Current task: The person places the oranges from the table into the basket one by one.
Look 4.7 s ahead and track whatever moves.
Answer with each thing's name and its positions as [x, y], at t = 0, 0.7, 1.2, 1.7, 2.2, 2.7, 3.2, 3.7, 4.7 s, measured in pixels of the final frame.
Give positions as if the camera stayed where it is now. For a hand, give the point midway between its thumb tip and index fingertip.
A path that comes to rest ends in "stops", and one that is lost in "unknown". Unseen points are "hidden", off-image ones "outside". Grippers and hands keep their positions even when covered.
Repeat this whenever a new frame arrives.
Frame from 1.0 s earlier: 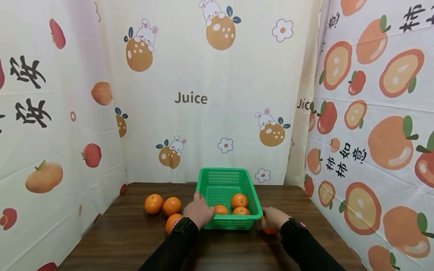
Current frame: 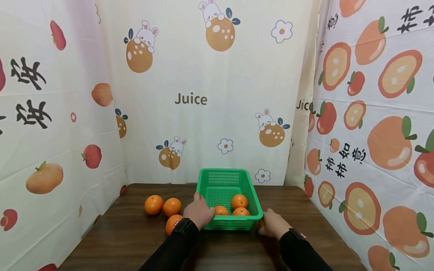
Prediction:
orange: [268, 225] [269, 223] [271, 222] [273, 219] [274, 215] [274, 212] [273, 210] [271, 208] [263, 204]
right hand: [261, 229] [262, 223] [264, 223] [267, 219] [268, 214] [267, 212] [266, 210] [265, 207] [257, 202]

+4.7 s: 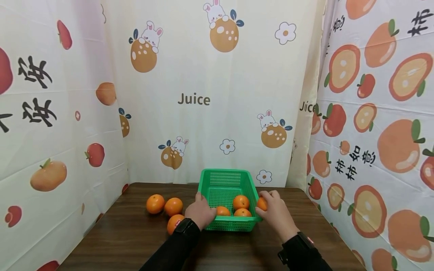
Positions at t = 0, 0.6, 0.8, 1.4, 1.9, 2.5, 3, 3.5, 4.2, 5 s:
orange: [264, 205] [261, 201] [258, 201] [249, 197] [242, 194] [238, 193] [236, 192] [232, 190] [230, 189] [227, 189]
right hand: [259, 203] [253, 200] [251, 199] [241, 196] [235, 194] [231, 193] [228, 193] [224, 193] [223, 192] [222, 189]

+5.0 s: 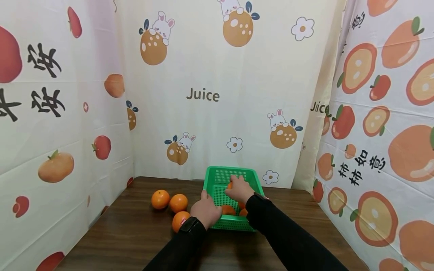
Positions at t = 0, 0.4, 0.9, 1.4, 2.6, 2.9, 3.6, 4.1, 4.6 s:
orange: [234, 188] [230, 191] [229, 194] [229, 197] [227, 202] stops
right hand: [229, 188] [226, 191] [224, 195] [223, 199] [223, 203] [223, 203] [224, 200] [227, 199] [235, 198]

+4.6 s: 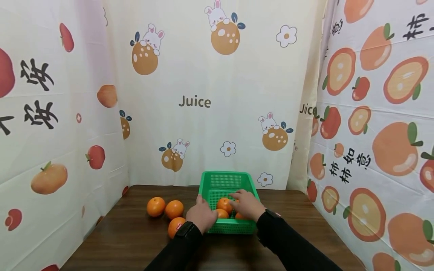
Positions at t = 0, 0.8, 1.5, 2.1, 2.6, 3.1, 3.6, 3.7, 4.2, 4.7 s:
left hand: [210, 208] [209, 207] [210, 207] [210, 206] [210, 205] [195, 203] [185, 212] [185, 214] [179, 218] [178, 223]
right hand: [229, 201] [242, 208] [247, 206] stops

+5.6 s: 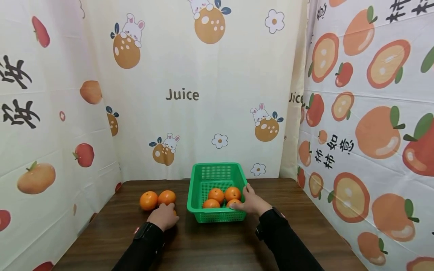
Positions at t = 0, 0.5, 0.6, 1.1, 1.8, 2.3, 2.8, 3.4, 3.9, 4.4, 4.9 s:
orange: [169, 215] [171, 216] [171, 216] [172, 215] [176, 200] [180, 191] [182, 184] [186, 182] [191, 179] [195, 178] [201, 177]
left hand: [175, 215] [177, 216] [177, 216] [178, 215] [181, 203] [184, 193] [187, 187] [190, 184] [195, 182] [200, 180] [205, 180]

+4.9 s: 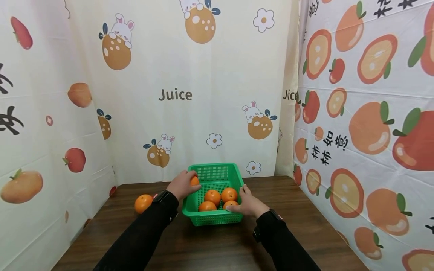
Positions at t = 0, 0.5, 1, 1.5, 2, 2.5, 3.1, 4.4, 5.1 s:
orange: [193, 181] [196, 182] [199, 182] [199, 184] [199, 185] [201, 188] [200, 190] stops
left hand: [199, 183] [202, 184] [203, 185] [203, 187] [202, 190] [203, 192] stops

